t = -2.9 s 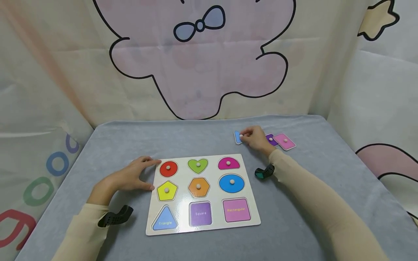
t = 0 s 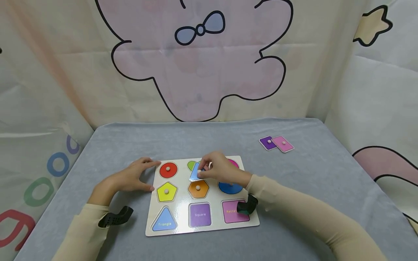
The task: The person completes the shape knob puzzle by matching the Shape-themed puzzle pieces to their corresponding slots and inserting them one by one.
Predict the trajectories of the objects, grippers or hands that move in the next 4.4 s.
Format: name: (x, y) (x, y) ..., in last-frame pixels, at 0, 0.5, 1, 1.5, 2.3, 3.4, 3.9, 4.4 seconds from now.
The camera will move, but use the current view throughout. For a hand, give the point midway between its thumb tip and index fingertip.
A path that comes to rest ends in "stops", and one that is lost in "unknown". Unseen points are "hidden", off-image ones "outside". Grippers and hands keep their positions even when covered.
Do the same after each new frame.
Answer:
blue triangle puzzle piece: (198, 173) (189, 188) (182, 198) (173, 210) (164, 218) stops
right hand: (201, 176) (193, 190) (184, 201) (177, 212) (166, 220) stops

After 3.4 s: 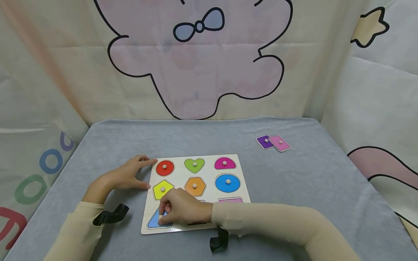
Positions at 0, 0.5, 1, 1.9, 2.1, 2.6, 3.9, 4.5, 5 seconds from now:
right hand: (160, 222) (161, 223) (160, 221) (171, 206) (176, 202) (192, 185) (238, 151) (254, 146) (264, 143)

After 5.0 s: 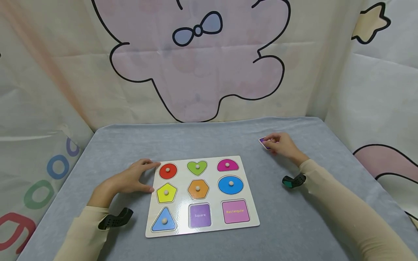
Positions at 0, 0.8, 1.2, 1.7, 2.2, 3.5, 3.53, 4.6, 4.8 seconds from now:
purple square puzzle piece: (268, 143) (268, 143) (267, 143) (264, 139) (259, 141) (234, 159) (233, 160) (212, 188) (210, 191)
right hand: (267, 143) (272, 142) (272, 142) (269, 139) (263, 140) (239, 159) (238, 160) (215, 189) (213, 193)

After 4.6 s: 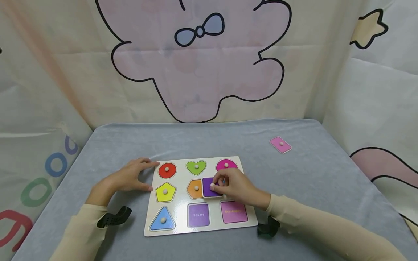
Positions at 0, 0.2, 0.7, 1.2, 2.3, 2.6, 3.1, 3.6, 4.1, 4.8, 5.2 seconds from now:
purple square puzzle piece: (212, 187) (210, 190) (206, 199) (202, 205) (198, 213) stops
right hand: (215, 189) (213, 192) (209, 201) (204, 207) (201, 216) (201, 217) (201, 215) (208, 200) (221, 185) (237, 168) (248, 159)

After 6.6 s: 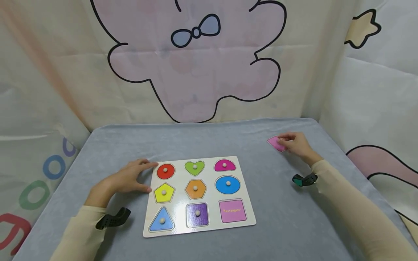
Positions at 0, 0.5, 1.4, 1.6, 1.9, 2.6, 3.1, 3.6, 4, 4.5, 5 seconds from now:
pink rectangle puzzle piece: (278, 144) (278, 144) (277, 143) (277, 141) (275, 140) (274, 143) (271, 144) (264, 150) (261, 152) (254, 160) (248, 170)
right hand: (281, 141) (282, 143) (282, 142) (282, 140) (280, 139) (278, 142) (275, 142) (269, 149) (265, 152) (258, 161) (251, 171)

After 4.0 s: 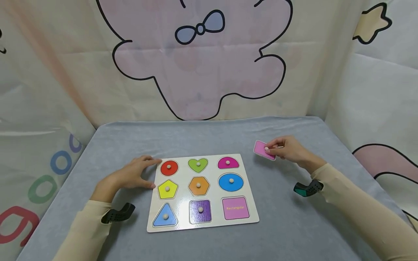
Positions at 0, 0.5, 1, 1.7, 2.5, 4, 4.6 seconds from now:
pink rectangle puzzle piece: (265, 150) (258, 158) (252, 168) (246, 179) (242, 189) (236, 205) (236, 207)
right hand: (269, 151) (262, 159) (255, 169) (249, 180) (245, 190) (239, 208) (237, 209)

